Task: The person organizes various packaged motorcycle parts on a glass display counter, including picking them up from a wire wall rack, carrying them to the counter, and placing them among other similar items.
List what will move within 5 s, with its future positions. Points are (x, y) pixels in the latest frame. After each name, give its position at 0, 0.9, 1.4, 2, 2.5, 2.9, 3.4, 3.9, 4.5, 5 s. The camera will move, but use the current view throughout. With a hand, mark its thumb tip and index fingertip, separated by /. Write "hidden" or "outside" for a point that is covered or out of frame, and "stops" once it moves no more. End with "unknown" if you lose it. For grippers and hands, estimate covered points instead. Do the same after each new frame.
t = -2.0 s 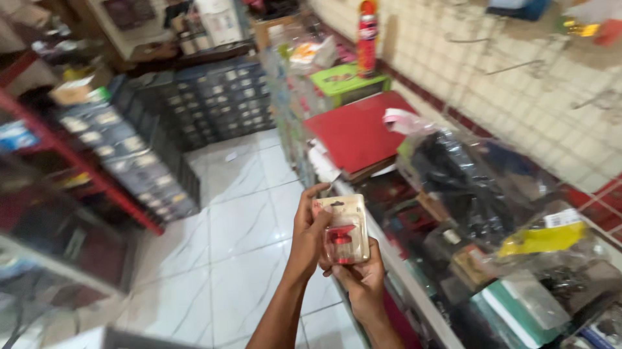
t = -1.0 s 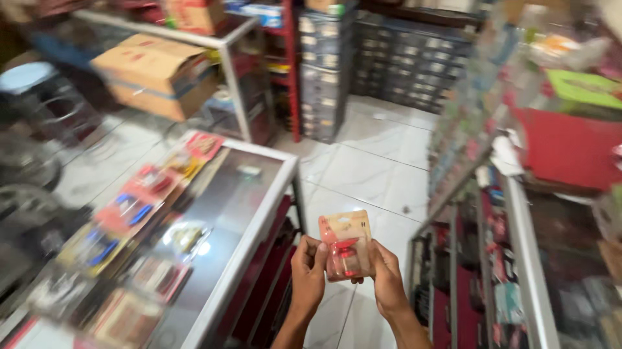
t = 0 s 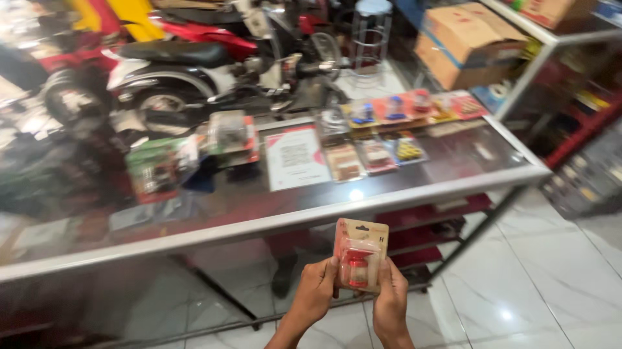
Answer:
red part in beige and red blister pack: (360, 256) (59, 315) outside outside outside outside outside outside outside outside
left hand: (336, 257)/(341, 281) (37, 337)/(52, 345) outside outside outside outside outside outside outside outside
right hand: (386, 261)/(364, 260) (95, 306)/(83, 310) outside outside outside outside outside outside outside outside

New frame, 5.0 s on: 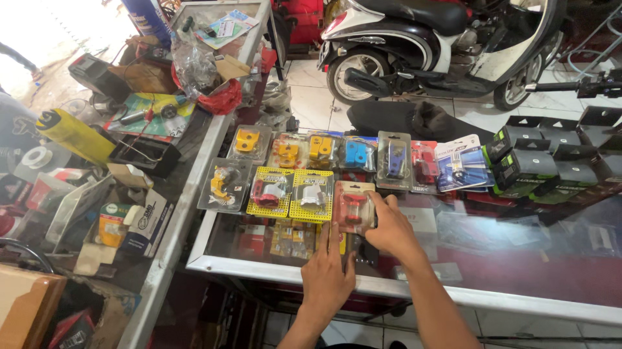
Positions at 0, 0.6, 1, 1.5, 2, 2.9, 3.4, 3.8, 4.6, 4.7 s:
left hand: (352, 256)/(332, 224) (350, 257)/(331, 228) (351, 258)/(332, 230) (371, 272)/(365, 257) (485, 321)/(493, 288) outside outside outside outside outside
right hand: (366, 232)/(370, 192) (362, 233)/(369, 191) (358, 233)/(369, 194) (385, 262)/(396, 223) (499, 324)/(510, 291) outside outside outside outside outside

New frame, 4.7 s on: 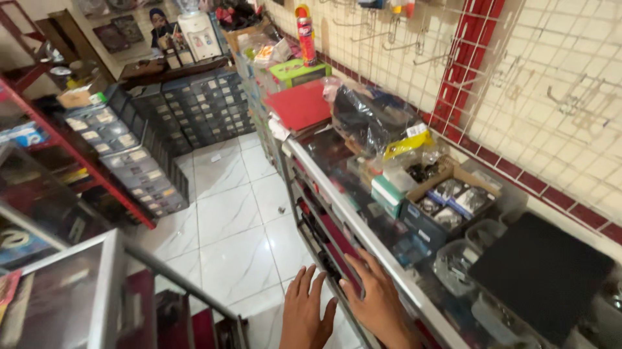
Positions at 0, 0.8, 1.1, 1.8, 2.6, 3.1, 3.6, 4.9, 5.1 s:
left hand: (334, 301)/(323, 273) (365, 167)/(363, 140) (354, 118)/(354, 92) outside outside outside outside unknown
right hand: (344, 281)/(349, 254) (371, 177)/(381, 157) (362, 127)/(372, 110) outside outside outside outside outside outside

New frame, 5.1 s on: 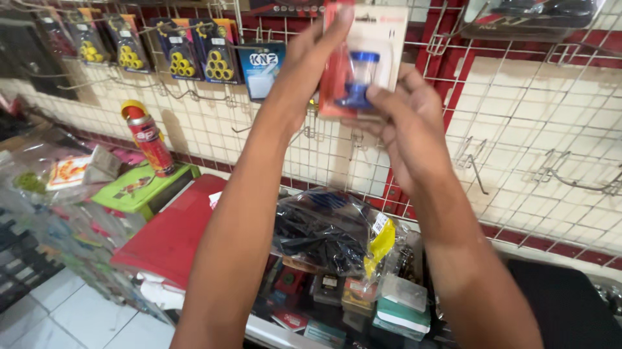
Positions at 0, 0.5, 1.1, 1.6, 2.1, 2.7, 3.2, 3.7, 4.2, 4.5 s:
blue part in beige and red blister pack: (363, 63) (381, 214) outside outside outside hidden hidden hidden hidden hidden
left hand: (349, 27)/(360, 33) (402, 229)/(389, 211) outside outside unknown
right hand: (373, 87)/(373, 68) (415, 232)/(401, 216) outside outside outside unknown

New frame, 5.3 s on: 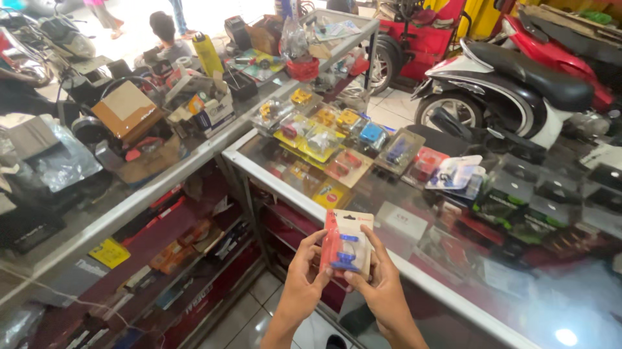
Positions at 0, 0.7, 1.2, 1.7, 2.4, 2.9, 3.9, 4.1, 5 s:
blue part in beige and red blister pack: (347, 245) (360, 199) (351, 173) (346, 158) (338, 160) (339, 164) (337, 163) (337, 162) (321, 165)
left hand: (334, 269)/(327, 233) (348, 217)/(339, 200) (334, 193)/(334, 174) (316, 187)/(320, 166) (316, 194)/(319, 169) (307, 162)/(318, 139) (317, 160)/(325, 139) (316, 161)/(324, 139) (372, 257)/(395, 240)
right hand: (347, 276)/(364, 228) (367, 226)/(378, 188) (357, 190)/(371, 171) (350, 176)/(366, 159) (340, 172)/(354, 159) (344, 174)/(358, 164) (343, 170)/(359, 166) (344, 168)/(359, 165) (386, 263)/(410, 248)

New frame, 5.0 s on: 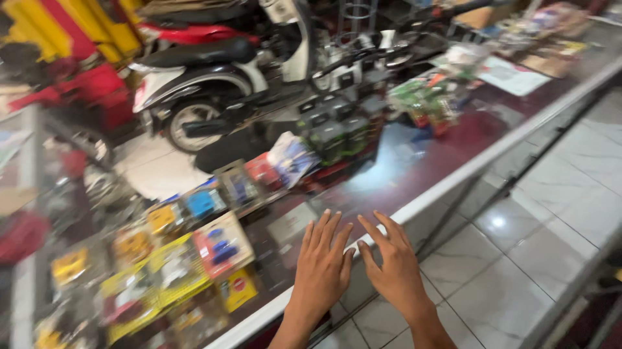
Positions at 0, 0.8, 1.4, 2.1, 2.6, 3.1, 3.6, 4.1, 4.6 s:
left hand: (350, 253)/(350, 224) (592, 296)/(612, 271) outside outside outside outside outside outside outside
right hand: (360, 245)/(360, 217) (616, 306)/outside outside outside outside outside outside outside outside

